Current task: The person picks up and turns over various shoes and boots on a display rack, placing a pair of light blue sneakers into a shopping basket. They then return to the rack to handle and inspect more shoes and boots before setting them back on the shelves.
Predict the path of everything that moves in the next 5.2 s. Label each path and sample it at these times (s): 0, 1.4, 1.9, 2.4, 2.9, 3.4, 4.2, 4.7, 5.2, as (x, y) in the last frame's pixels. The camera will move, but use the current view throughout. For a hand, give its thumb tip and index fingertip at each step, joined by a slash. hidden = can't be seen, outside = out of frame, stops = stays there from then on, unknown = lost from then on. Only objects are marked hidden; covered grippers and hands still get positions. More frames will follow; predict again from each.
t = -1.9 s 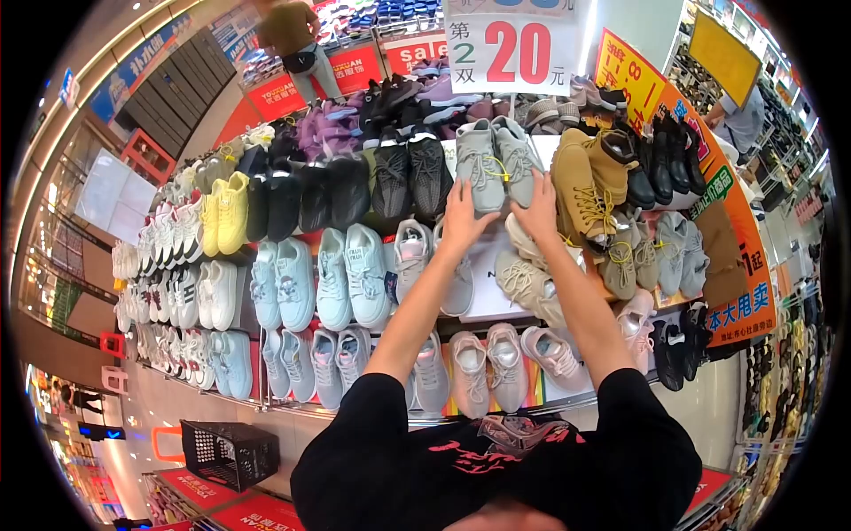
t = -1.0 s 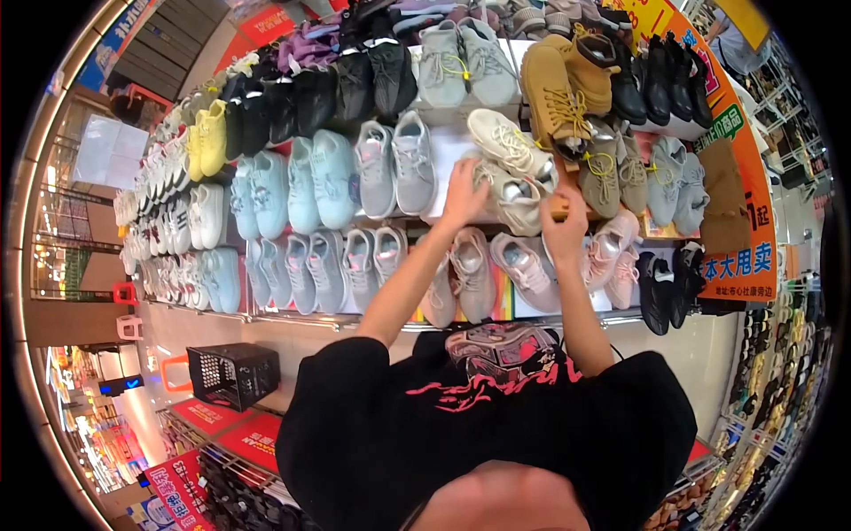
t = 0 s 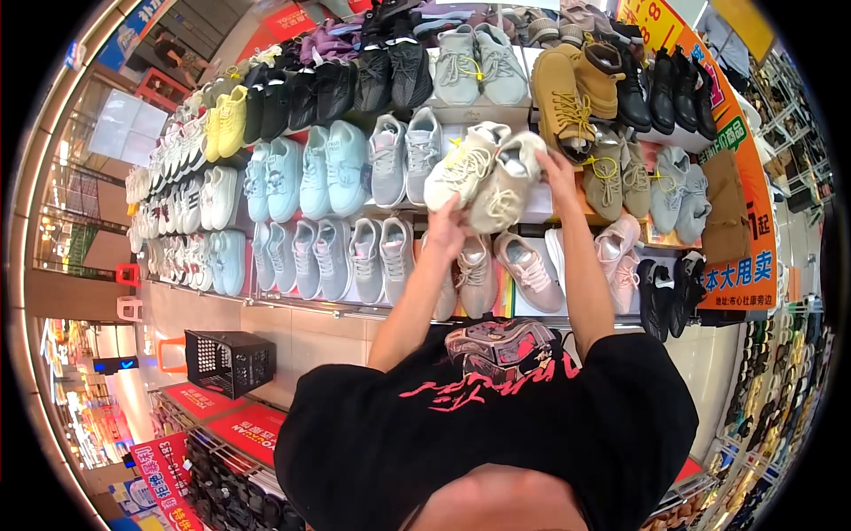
pair of cream knit sneakers: (485, 177) (495, 157) stops
left hand: (458, 197)/(459, 191) (489, 199)/(457, 171) (488, 201)/(461, 173) (403, 180)/(369, 164) (401, 179)/(370, 161) (404, 193)/(367, 181) (445, 272)/(409, 248) (448, 289)/(423, 257) (454, 273)/(424, 248)
right hand: (537, 153)/(537, 148) (501, 198)/(536, 162) (504, 194)/(534, 159) (420, 195)/(441, 153) (409, 200)/(441, 155) (432, 240)/(442, 198) (515, 247)/(526, 237) (468, 290)/(495, 257) (462, 280)/(492, 253)

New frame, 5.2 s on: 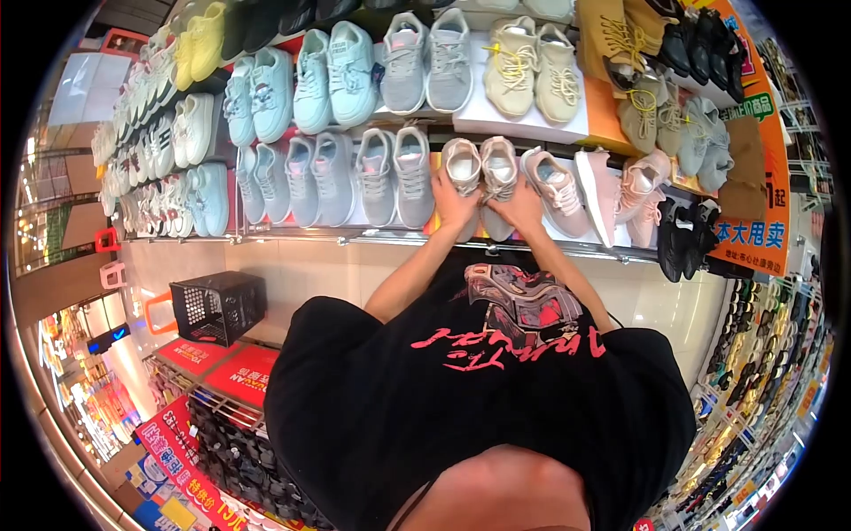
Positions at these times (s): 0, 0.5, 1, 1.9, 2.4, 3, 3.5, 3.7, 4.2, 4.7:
pink knit sneaker: (641, 182) (641, 182) (641, 182) (641, 182) (641, 182) (641, 182) (641, 182) (641, 182) (642, 188) (627, 200)
pink knit sneaker with tag: (645, 218) (645, 218) (645, 218) (645, 218) (645, 218) (645, 218) (645, 218) (645, 218) (647, 213) (637, 193)
left hand: (478, 190)/(445, 162) (475, 181)/(449, 153) (480, 182)/(444, 158) (563, 191)/(552, 163) (560, 207)/(539, 169) (564, 200)/(537, 170) (591, 211)/(580, 172) (618, 219)/(610, 175) (646, 207)/(629, 181) (630, 211)/(610, 198)
right hand: (488, 198)/(519, 170) (491, 198)/(521, 165) (568, 198)/(572, 188) (581, 221)/(604, 202) (577, 222)/(587, 208) (580, 220)/(594, 192) (625, 277)/(633, 267) (634, 279)/(640, 273) (659, 220)/(672, 205) (634, 208)/(653, 188)

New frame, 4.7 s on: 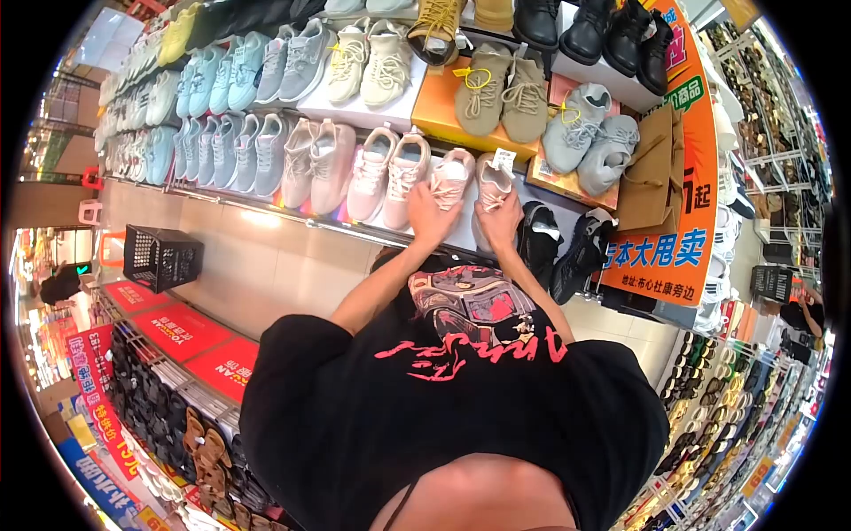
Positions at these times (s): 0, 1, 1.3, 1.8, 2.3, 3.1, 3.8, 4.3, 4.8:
tan work boot: (436, 27) (436, 27) (436, 27) (436, 27) (436, 27) (436, 27) (436, 27) (439, 9) (391, 53)
tan work boot: (493, 13) (493, 13) (493, 13) (493, 13) (493, 13) (493, 13) (493, 13) outside (475, 10)
left hand: (461, 203)/(431, 184) (466, 199)/(437, 173) (470, 195)/(445, 171) (472, 192)/(446, 171) (460, 187)/(442, 156) (484, 116)/(470, 82) (465, 88)/(434, 70) (424, 43)/(415, 26) (355, 87)/(367, 80)
right hand: (477, 204)/(508, 185) (474, 201)/(512, 182) (476, 201)/(514, 180) (475, 196)/(509, 180) (480, 200)/(506, 182) (510, 134)/(543, 116) (526, 100)/(553, 83) outside outside

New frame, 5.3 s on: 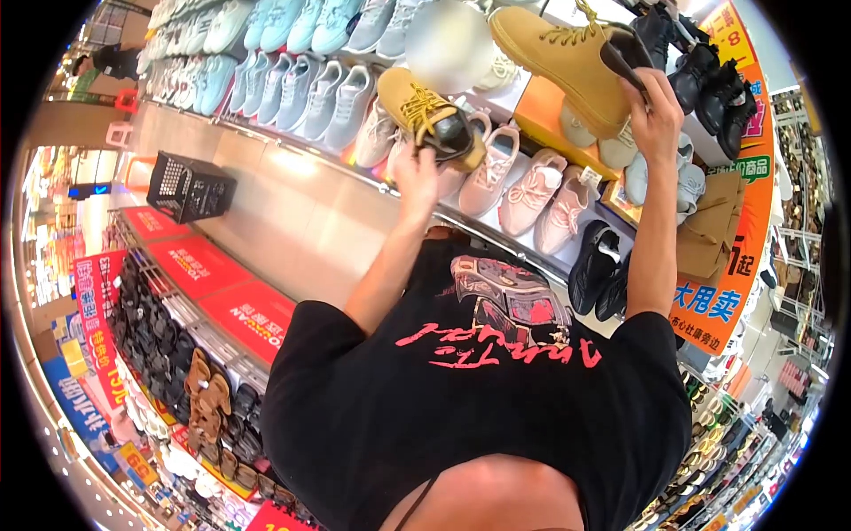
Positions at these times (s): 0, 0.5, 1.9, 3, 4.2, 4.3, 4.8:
tan work boot: (429, 119) (453, 140) (424, 189) (609, 29) (623, 9) stops
tan work boot: (574, 62) (492, 56) (451, 109) outside outside outside outside
left hand: (427, 146)/(436, 136) (441, 159)/(449, 163) (417, 137)/(415, 87) (573, 4)/outside (586, 23)/outside (586, 32)/outside (579, 29)/outside
right hand: (627, 82)/(630, 72) (539, 58)/(531, 41) (432, 244)/(409, 217) outside (587, 35)/(631, 21) (589, 36)/(630, 25) (592, 41)/(630, 33)

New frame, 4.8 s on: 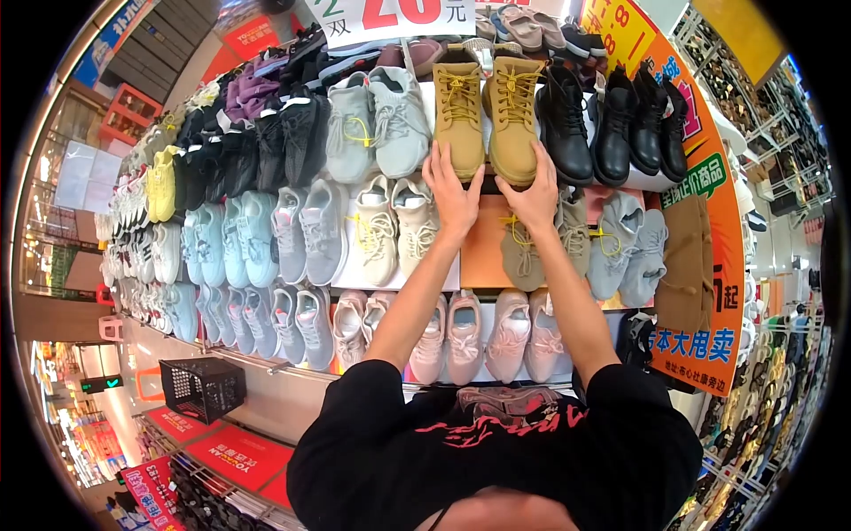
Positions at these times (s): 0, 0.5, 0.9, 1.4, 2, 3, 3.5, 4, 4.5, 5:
pair of black leather boots: (589, 126) (589, 126) (589, 126) (589, 126) (589, 126) (589, 126) (589, 126) (591, 130) (573, 112) (577, 110)
left hand: (482, 170)/(446, 144) (481, 172)/(437, 147) (484, 165)/(444, 142) (481, 112)/(433, 79) (478, 104)/(436, 70) (486, 129)/(438, 99) (510, 246)/(520, 219) (580, 198)/(564, 164) (585, 167)/(551, 126) (581, 160)/(549, 117)
right hand: (501, 178)/(535, 142) (495, 181)/(532, 146) (496, 162)/(537, 129) (492, 108)/(536, 83) (492, 105)/(538, 80) (496, 153)/(539, 126) (514, 233)/(529, 199) (614, 177)/(636, 165) (600, 160)/(630, 129) (599, 131)/(620, 120)

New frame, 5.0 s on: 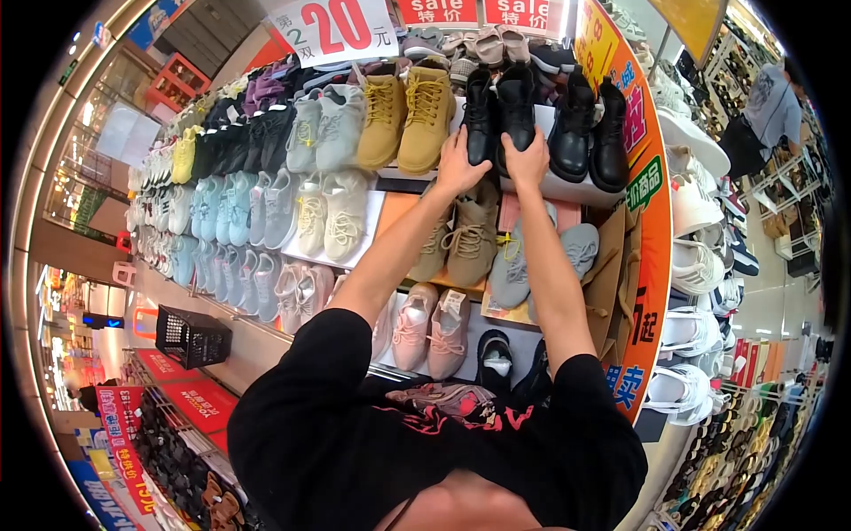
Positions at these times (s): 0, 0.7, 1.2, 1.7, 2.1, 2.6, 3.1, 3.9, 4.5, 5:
pair of khaki knit sneakers: (456, 239) (456, 239) (452, 222) (452, 224) (450, 226) stops
blue-gray knit sneaker: (576, 255) (576, 255) (576, 255) (576, 255) (576, 255) (565, 272) (566, 269) (496, 282) (580, 256) (570, 259)
left hand: (487, 163)/(459, 123) (493, 159)/(458, 123) (445, 251)/(408, 216) (448, 267)/(405, 217) (447, 265)/(406, 219) (488, 286)/(476, 248) (506, 302)/(509, 263) (439, 297)/(469, 255) (515, 307)/(506, 258) (511, 312)/(506, 268)
right hand: (505, 134)/(537, 124) (502, 138)/(535, 126) (451, 243)/(490, 216) (452, 242)/(489, 215) (454, 243)/(490, 213) (544, 307)/(577, 300) (572, 284)/(579, 273) (516, 354)/(561, 324) (542, 285)/(588, 285) (546, 293)/(589, 284)

